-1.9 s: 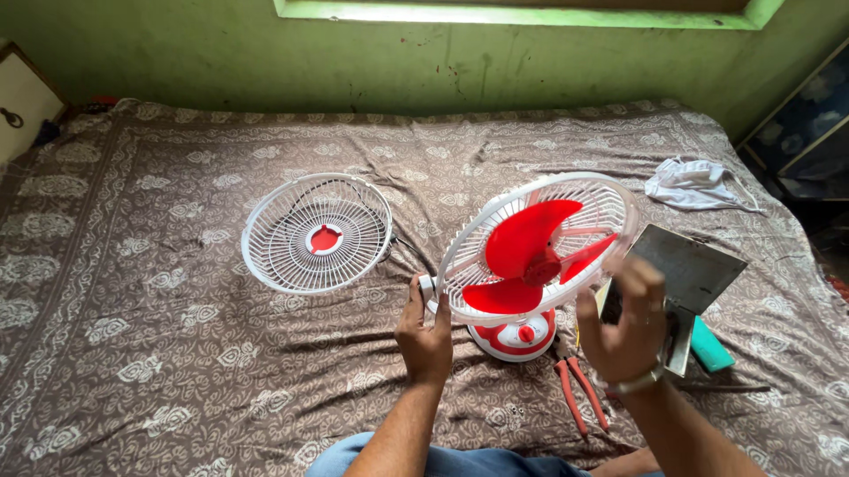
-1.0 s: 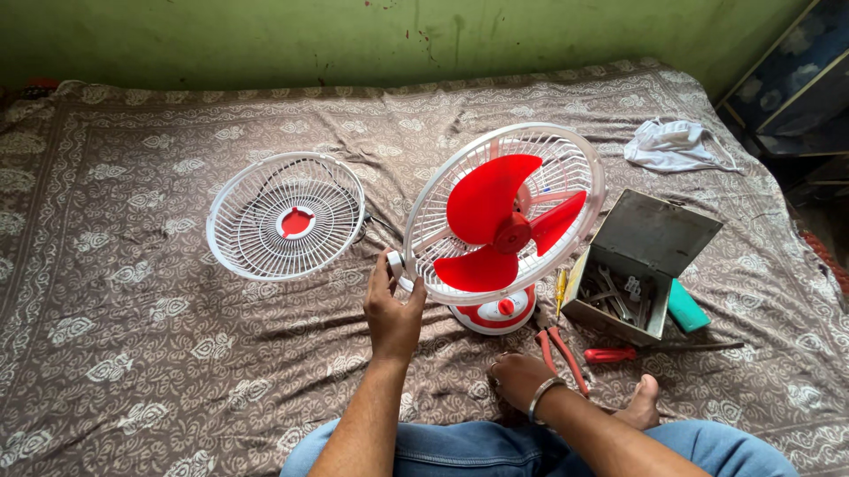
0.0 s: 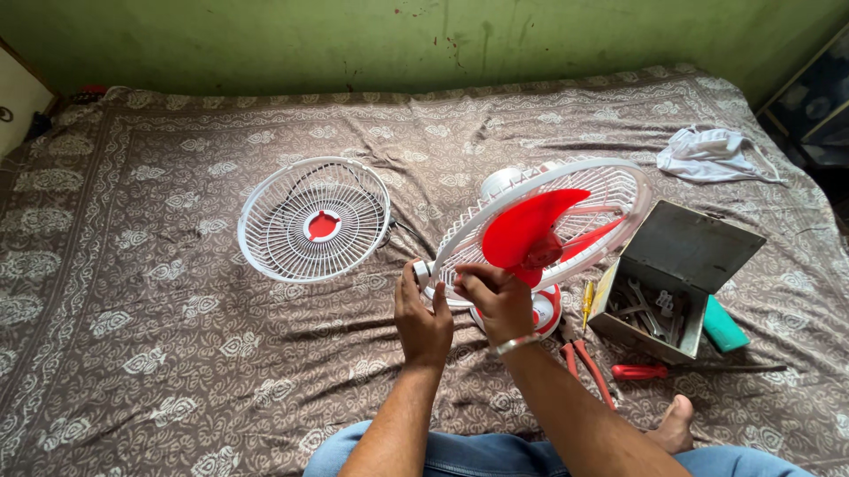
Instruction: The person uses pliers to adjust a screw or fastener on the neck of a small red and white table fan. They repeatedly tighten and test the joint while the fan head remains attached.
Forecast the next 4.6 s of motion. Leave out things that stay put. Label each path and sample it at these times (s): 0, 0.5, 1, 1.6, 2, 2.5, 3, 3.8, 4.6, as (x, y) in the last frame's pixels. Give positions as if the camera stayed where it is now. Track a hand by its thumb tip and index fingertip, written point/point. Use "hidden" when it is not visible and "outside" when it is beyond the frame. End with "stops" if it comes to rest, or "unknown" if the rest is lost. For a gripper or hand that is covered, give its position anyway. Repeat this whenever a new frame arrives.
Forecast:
right hand: (467, 277)/(462, 270) (454, 269)/(450, 259) (456, 267)/(455, 258) (458, 263)/(454, 262) (461, 279)/(453, 273) (473, 285)/(455, 264) (477, 299)/(454, 273) (479, 302)/(455, 271) (471, 269)/(471, 265)

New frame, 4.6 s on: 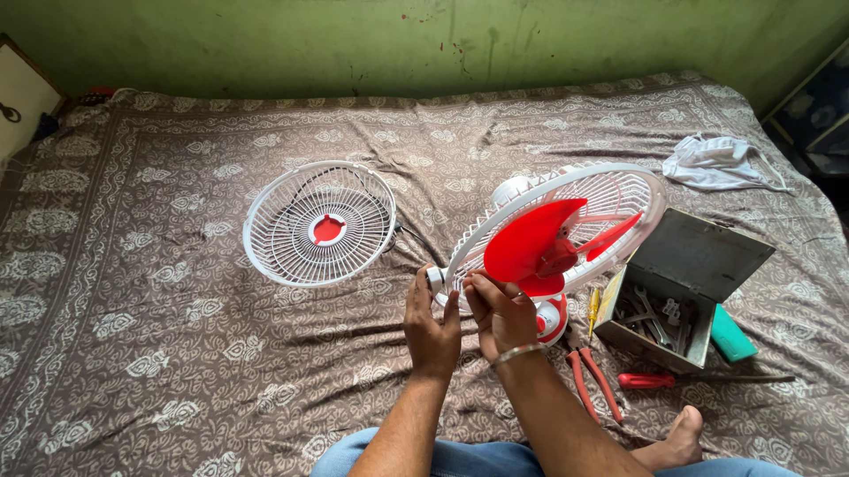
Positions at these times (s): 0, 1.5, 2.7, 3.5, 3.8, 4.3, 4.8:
right hand: (478, 278)/(479, 274) (465, 275)/(463, 272) (482, 292)/(465, 280) (470, 278)/(459, 275) (462, 269)/(457, 276) stops

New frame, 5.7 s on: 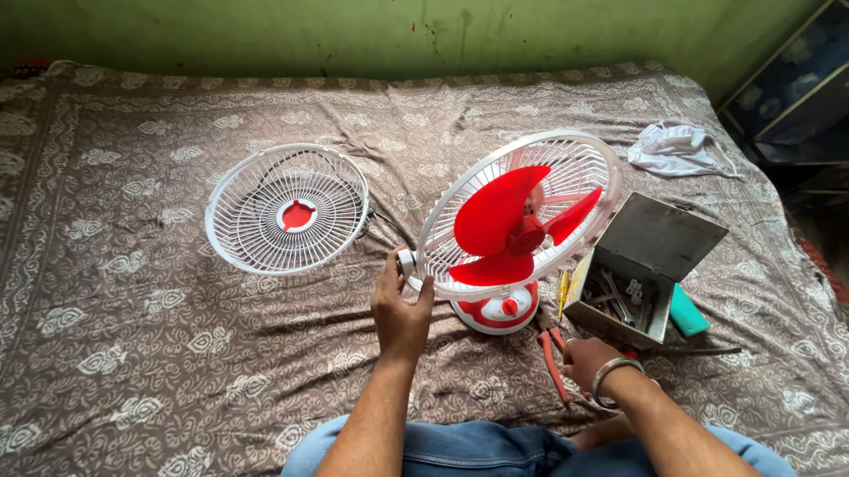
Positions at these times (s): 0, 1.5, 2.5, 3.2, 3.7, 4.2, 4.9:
right hand: (564, 370)/(568, 367) (516, 292)/(532, 298) (549, 377)/(560, 366) (537, 370)/(561, 370) stops

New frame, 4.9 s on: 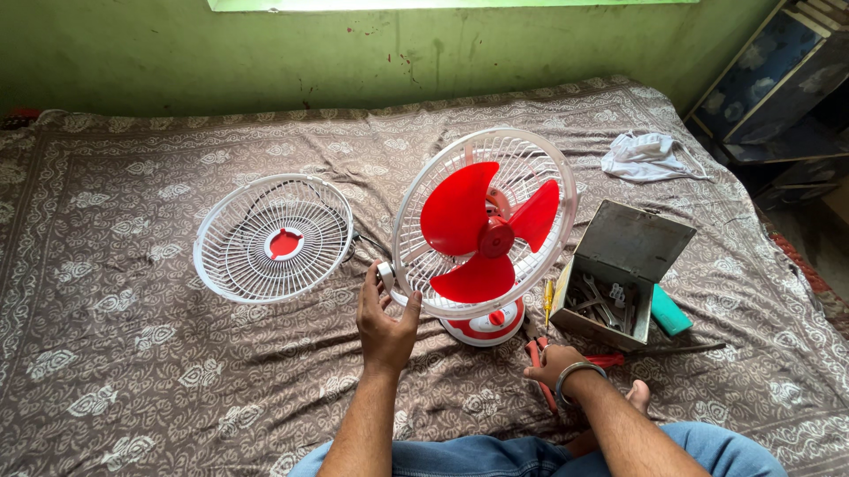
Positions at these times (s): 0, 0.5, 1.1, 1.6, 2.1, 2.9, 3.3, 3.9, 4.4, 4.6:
red-handled pliers: (539, 354) (539, 353) (540, 353) (537, 357) (530, 369) (530, 392) (452, 397) stops
small metal wrench: hidden hidden hidden hidden hidden hidden hidden (482, 337) (432, 321) (413, 316)
left hand: (418, 292)/(373, 263) (418, 292)/(374, 263) (421, 293)/(375, 263) (422, 294)/(376, 263) (419, 295)/(379, 262) (422, 295)/(380, 263) (421, 295)/(379, 260) (428, 299)/(388, 267) (392, 291)/(384, 265) (363, 291)/(384, 268)
right hand: (525, 374)/(550, 378) (525, 374)/(549, 379) (541, 363)/(555, 351) (534, 377)/(541, 359) (527, 385)/(540, 368) (525, 358)/(516, 378) (560, 359)/(563, 343) (481, 350)/(477, 339) (439, 323)/(431, 316) (416, 328)/(413, 318)

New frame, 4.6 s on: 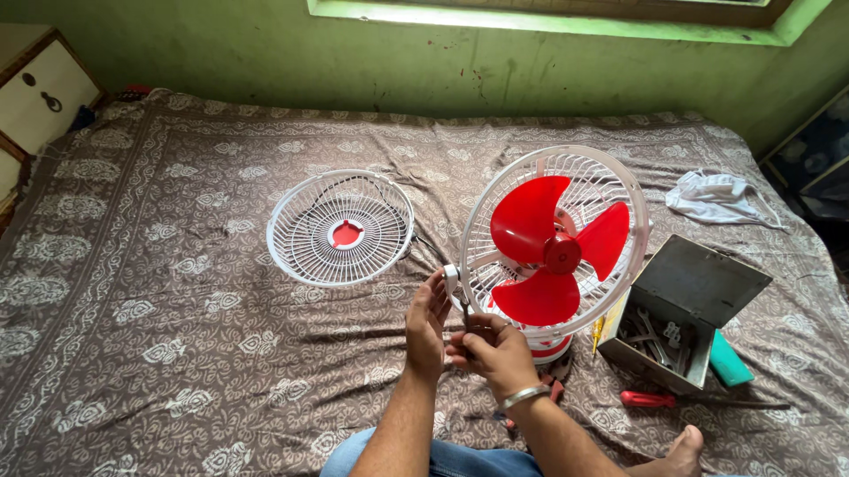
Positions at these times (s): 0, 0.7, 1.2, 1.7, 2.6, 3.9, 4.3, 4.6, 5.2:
small metal wrench: (466, 319) (448, 289) (441, 285) (445, 288) (444, 288) (444, 289) (444, 291) (450, 307) (449, 305)
left hand: (423, 287)/(443, 268) (448, 297)/(442, 293) (438, 290)/(434, 286) (449, 293)/(444, 289) (447, 289)/(443, 285) (441, 290)/(440, 286) (444, 293)/(441, 286) (445, 290)/(441, 284) (444, 286)/(441, 280)
right hand: (468, 331)/(464, 321) (448, 313)/(452, 301) (472, 336)/(478, 324) (538, 345)/(548, 327) (528, 353)/(535, 340) stops

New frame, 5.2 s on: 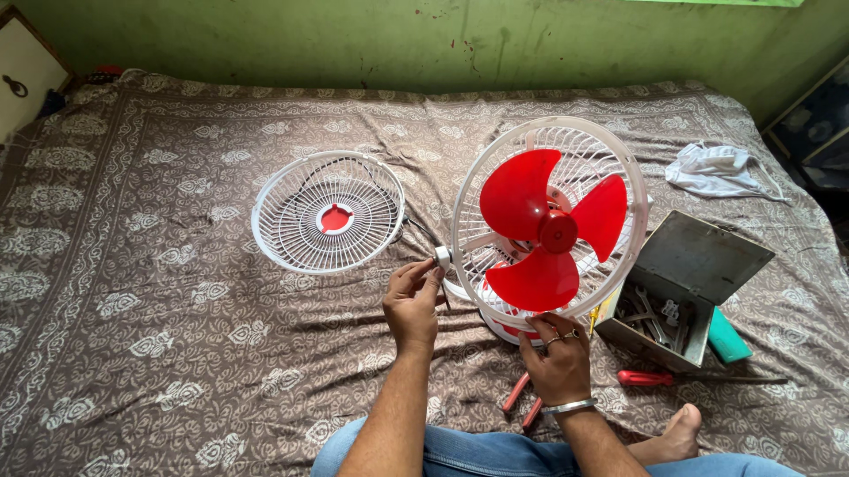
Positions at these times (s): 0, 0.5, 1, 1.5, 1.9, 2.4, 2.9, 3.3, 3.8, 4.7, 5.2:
red-handled pliers: (527, 391) (527, 391) (527, 391) (543, 367) (552, 369) (577, 436) (535, 346) (465, 277) (436, 277) (474, 297) (448, 282)
left hand: (437, 269)/(435, 264) (429, 264)/(431, 261) (432, 262)/(449, 264) (431, 262)/(446, 271) (430, 265)/(445, 274) (430, 264)/(446, 272) (431, 266)/(452, 270) (430, 263)/(451, 269) (434, 265)/(453, 269) (436, 266)/(455, 272) (440, 269)/(459, 276)
right hand: (524, 338)/(531, 321) (524, 338)/(532, 321) (523, 336)/(533, 319) (502, 384)/(546, 392) (541, 380)/(541, 382) (559, 422)/(541, 425) (540, 345)/(537, 342) (491, 292)/(494, 297) (474, 299)/(482, 308) (513, 296)/(519, 306) (500, 283)/(522, 294)

